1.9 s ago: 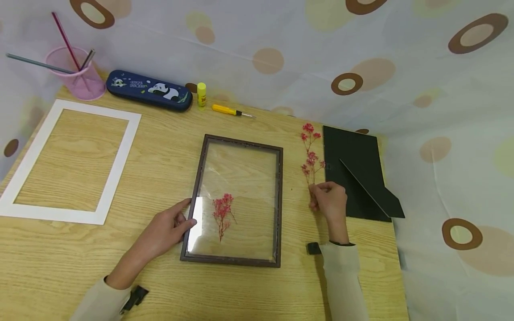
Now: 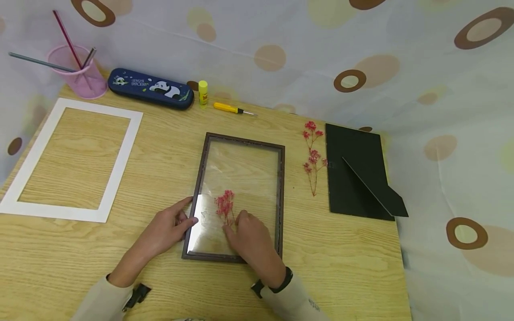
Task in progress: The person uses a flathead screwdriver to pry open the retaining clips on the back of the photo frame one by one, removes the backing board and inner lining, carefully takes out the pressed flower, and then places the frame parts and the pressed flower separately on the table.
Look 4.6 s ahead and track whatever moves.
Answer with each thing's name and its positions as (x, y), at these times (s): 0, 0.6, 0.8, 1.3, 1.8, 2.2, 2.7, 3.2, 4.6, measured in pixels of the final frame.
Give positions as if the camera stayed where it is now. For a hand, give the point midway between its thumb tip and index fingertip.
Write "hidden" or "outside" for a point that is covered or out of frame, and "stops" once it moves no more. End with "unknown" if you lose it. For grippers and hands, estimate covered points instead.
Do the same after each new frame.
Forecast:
bushy pink pressed flower sprig: (225, 208) (224, 209) (224, 209) (228, 206) (274, 190) (311, 201) (318, 214) stops
right hand: (238, 226) (243, 225) (244, 225) (248, 223) (285, 211) (317, 220) (322, 231) (322, 232) (272, 195)

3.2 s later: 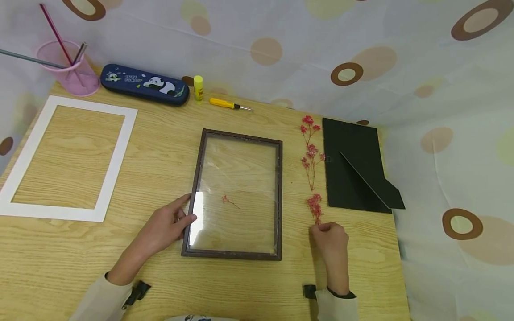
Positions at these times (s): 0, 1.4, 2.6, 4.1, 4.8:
tiny pink pressed flower twig: (229, 202) (229, 202) (229, 201) (289, 178) (322, 177)
right hand: (320, 226) (270, 191) (245, 207) (296, 185) (327, 186)

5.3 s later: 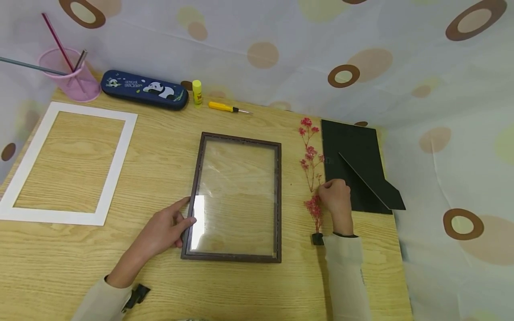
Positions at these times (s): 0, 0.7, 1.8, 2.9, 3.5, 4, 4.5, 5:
right hand: (325, 190) (325, 190) (282, 206) stops

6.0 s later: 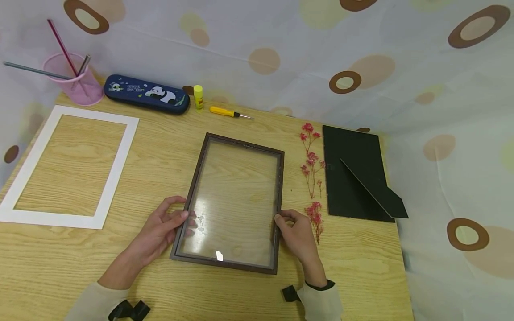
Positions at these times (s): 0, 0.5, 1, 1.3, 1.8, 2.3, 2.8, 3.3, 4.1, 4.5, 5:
dark brown photo frame: (234, 202) (235, 203) (236, 201) (236, 201) (237, 200) (237, 201) (238, 201) (240, 200) (248, 198) (250, 198) (258, 198)
clear plastic pane: (234, 202) (235, 202) (235, 201) (235, 200) (236, 200) (235, 200) (232, 200) (227, 200) (213, 197) (202, 196) (187, 195)
left hand: (195, 206) (200, 207) (203, 205) (205, 205) (208, 209) (205, 212) (199, 210) (196, 212) (182, 204) (172, 202) (159, 201)
right hand: (281, 212) (282, 212) (282, 211) (282, 211) (283, 211) (284, 209) (284, 209) (287, 208) (293, 207) (295, 208) (301, 207)

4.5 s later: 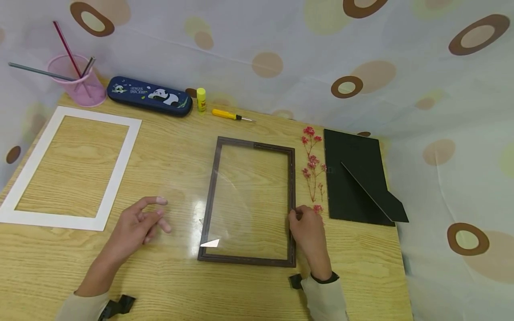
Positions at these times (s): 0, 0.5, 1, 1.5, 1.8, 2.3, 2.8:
dark brown photo frame: (251, 201) (259, 200) (265, 200) stops
clear plastic pane: (205, 198) (189, 197) (177, 195) (170, 194) stops
left hand: (175, 204) (161, 203) (150, 201) (142, 200) stops
right hand: (297, 210) (303, 210) (308, 210) stops

